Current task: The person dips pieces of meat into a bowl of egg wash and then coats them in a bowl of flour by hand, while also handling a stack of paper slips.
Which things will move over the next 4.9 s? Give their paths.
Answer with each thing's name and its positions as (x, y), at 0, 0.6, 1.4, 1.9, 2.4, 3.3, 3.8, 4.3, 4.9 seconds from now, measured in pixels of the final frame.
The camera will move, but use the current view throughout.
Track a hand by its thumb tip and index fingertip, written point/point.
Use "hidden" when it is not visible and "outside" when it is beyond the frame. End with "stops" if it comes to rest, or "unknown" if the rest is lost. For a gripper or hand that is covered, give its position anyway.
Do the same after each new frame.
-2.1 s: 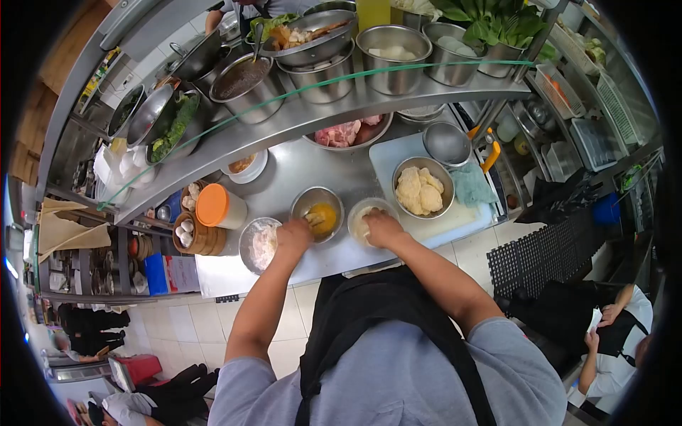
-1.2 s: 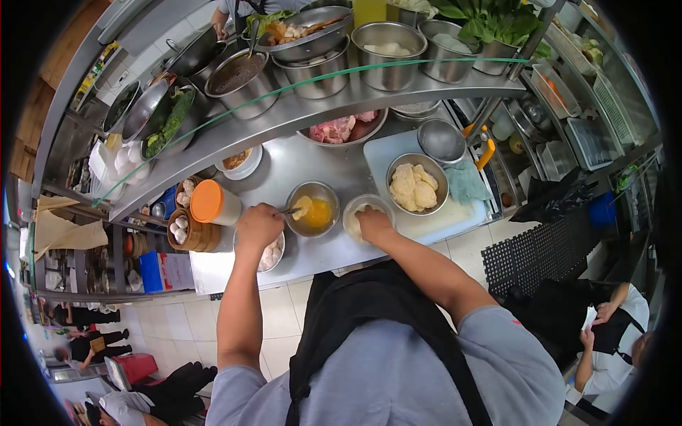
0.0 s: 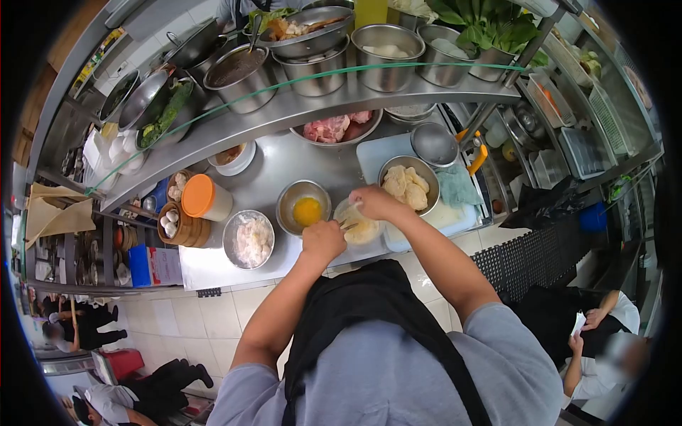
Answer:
small metal tongs: (345, 225) (253, 232) (243, 240) (244, 238) (245, 238) (262, 231) (247, 235) stops
piece of meat: (361, 228) hidden hidden hidden hidden hidden hidden hidden (348, 217)
left hand: (343, 233)/(333, 235) (253, 242)/(250, 240) (246, 253)/(244, 254) (246, 247)/(244, 248) (246, 246)/(244, 246) (266, 241)/(263, 240) (250, 245)/(248, 244) (247, 241)/(246, 241) (248, 248)/(246, 247)
right hand: (361, 207)/(355, 204) (359, 220)/(352, 210) (354, 232)/(352, 225) (358, 229)/(352, 214) (357, 229)/(356, 224) (352, 217)/(348, 202) (357, 221)/(358, 218) (350, 224)/(349, 219) (355, 219)/(352, 211)

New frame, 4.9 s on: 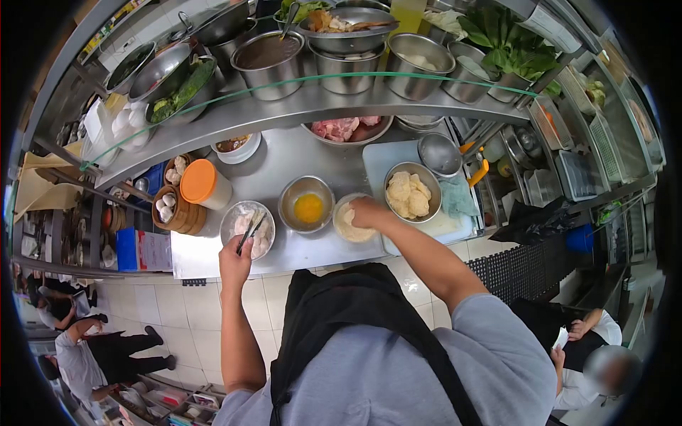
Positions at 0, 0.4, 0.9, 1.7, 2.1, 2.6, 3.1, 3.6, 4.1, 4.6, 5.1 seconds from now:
small metal tongs: (249, 231) (249, 231) (250, 235) (251, 233) (245, 233) (232, 240) (245, 242) (226, 240) (296, 212) (295, 202) (292, 198)
piece of meat: (351, 217) hidden hidden hidden hidden hidden (348, 216) (403, 185) (412, 185) hidden hidden
piece of meat: hidden hidden hidden hidden hidden hidden (254, 226) (234, 223) (307, 202) (312, 206) (306, 195)
left hand: (252, 240)/(248, 239) (251, 241)/(248, 240) (253, 245)/(250, 244) (254, 242)/(251, 243) (248, 243)/(244, 243) (233, 249)/(227, 252) (245, 252)/(241, 257) (222, 249)/(228, 254) (298, 220)/(291, 220) (288, 206)/(275, 202) (287, 200)/(281, 203)
right hand: (359, 219)/(355, 212) (357, 227)/(359, 221) (360, 224)/(357, 209) (358, 229)/(358, 210) (363, 210)/(364, 206) (354, 225)/(359, 211) (354, 223)/(354, 216) (405, 190)/(405, 183) (415, 196)/(415, 189) (412, 209)/(411, 201) (408, 216)/(406, 208)

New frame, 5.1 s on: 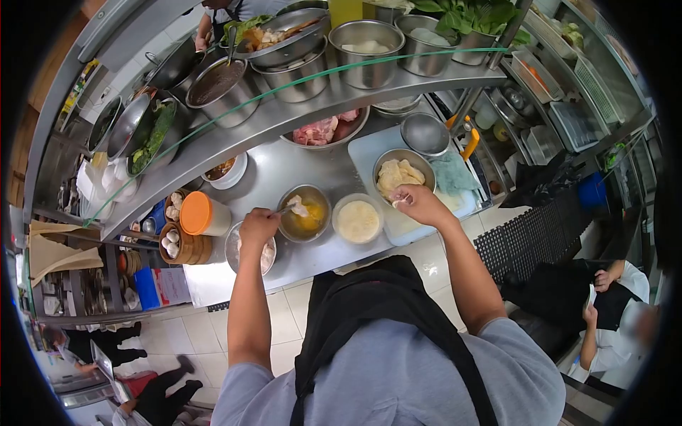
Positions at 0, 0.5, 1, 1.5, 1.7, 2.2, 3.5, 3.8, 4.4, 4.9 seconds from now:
small metal tongs: (283, 212) (294, 228) (293, 220) (291, 216) (286, 217) (277, 212) (299, 235) (283, 247) (278, 249) (277, 249)
piece of meat: (297, 206) (307, 216) (307, 215) (302, 210) (298, 207) (291, 201) (354, 223) hidden hidden hidden
left hand: (278, 215)/(275, 218) (293, 232)/(284, 232) (292, 222)/(284, 231) (287, 221)/(284, 227) (283, 225)/(280, 228) (274, 225)/(271, 230) (301, 243)/(293, 251) (284, 256)/(279, 263) (279, 257)/(275, 265) (278, 257)/(273, 265)
right hand: (400, 206)/(397, 198) (392, 208)/(388, 200) (374, 216)/(371, 208) (366, 223)/(362, 216) (362, 227)/(356, 213) (359, 223)/(348, 207) (354, 219)/(350, 209) (356, 221)/(353, 204) (348, 224)/(348, 222) (351, 233)/(348, 218)

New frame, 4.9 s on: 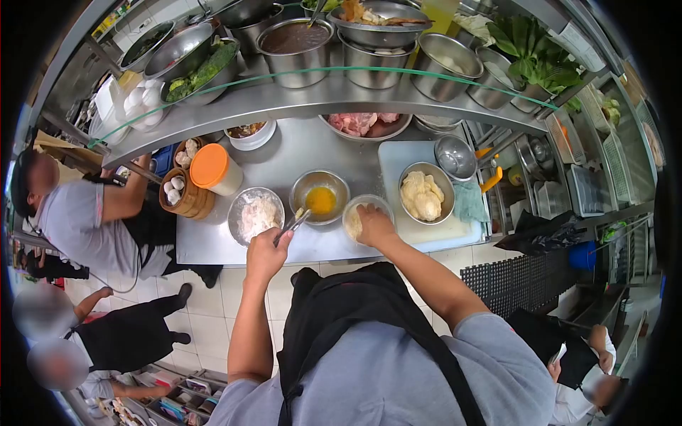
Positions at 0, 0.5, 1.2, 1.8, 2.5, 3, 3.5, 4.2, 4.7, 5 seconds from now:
small metal tongs: (292, 225) (289, 224) (290, 223) (292, 222) (306, 226) (301, 227) (308, 227) (308, 232) (321, 240) (334, 240)
left hand: (292, 233)/(283, 240) (287, 234)/(281, 237) (290, 233)/(283, 239) (290, 233)/(283, 238) (304, 237)/(296, 242) (301, 236)/(294, 242) (306, 237)/(297, 245) (306, 244)/(298, 249) (321, 251)/(316, 254) (337, 251)/(333, 255)
right hand: (364, 229)/(364, 214) (370, 221)/(368, 213) (367, 231)/(367, 214) (373, 220)/(372, 214) (366, 228)/(368, 212) (373, 217)/(373, 213) (365, 228)/(371, 211) (368, 213)/(367, 209) (366, 225)/(369, 208) (370, 225)/(369, 212)

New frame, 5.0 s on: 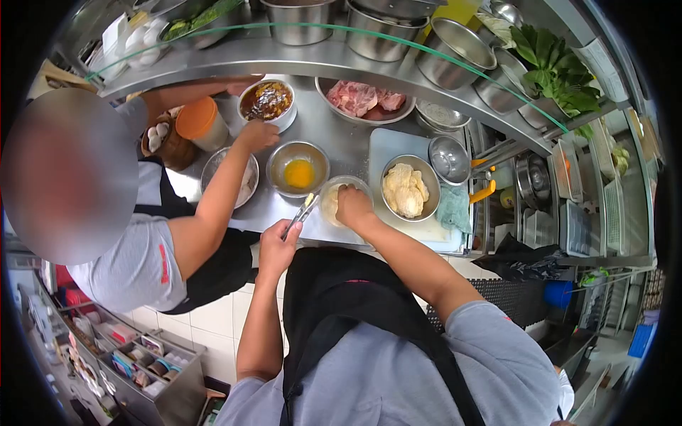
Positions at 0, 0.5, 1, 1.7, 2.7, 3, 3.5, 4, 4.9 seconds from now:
small metal tongs: (300, 213) (290, 219) (301, 222) (310, 213) (212, 171) (201, 166) (288, 171) (289, 167) (283, 174)
piece of meat: hidden (337, 196) (410, 164) hidden hidden hidden hidden hidden hidden
piece of meat: hidden hidden hidden hidden (223, 168) (216, 159) (297, 171) stops
left hand: (302, 225)/(297, 229) (291, 230)/(288, 235) (300, 234)/(296, 239) (310, 224)/(314, 231) (206, 175)/(202, 178) (196, 173)/(196, 176) (286, 173)/(279, 170) (284, 168)/(277, 166) (279, 179)/(272, 175)
right hand: (345, 208)/(347, 194) (342, 206)/(345, 199) (419, 170)/(419, 162) (345, 194)/(343, 192) (336, 202)/(340, 201) (342, 198)/(346, 197) (342, 200)/(345, 197) (350, 206)/(351, 202) (355, 208)/(356, 205)

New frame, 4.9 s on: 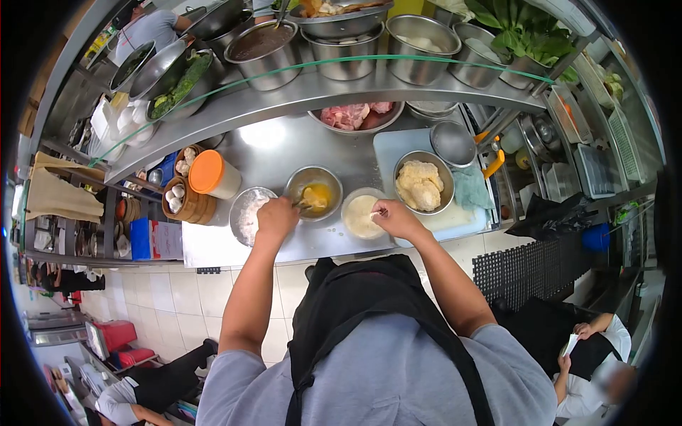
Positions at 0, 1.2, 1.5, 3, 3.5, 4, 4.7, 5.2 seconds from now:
small metal tongs: (302, 204) (284, 187) (293, 197) (329, 205) (326, 207) (284, 218) (291, 219) (284, 218)
piece of meat: (313, 198) (303, 175) (311, 186) (349, 198) (356, 215) hidden hidden (358, 215)
left hand: (299, 210)/(292, 208) (284, 195)/(280, 194) (291, 204)/(290, 204) (322, 209)/(319, 210) (321, 218)/(313, 217) (282, 228)/(278, 226) (289, 227)/(285, 227) (283, 227)/(279, 226)
right hand: (376, 218)/(376, 214) (365, 229)/(359, 206) (365, 224)/(357, 205) (387, 193)/(379, 187) (362, 212)/(365, 202) (368, 213)/(366, 199) (362, 219)/(359, 213) (365, 215)/(362, 204)

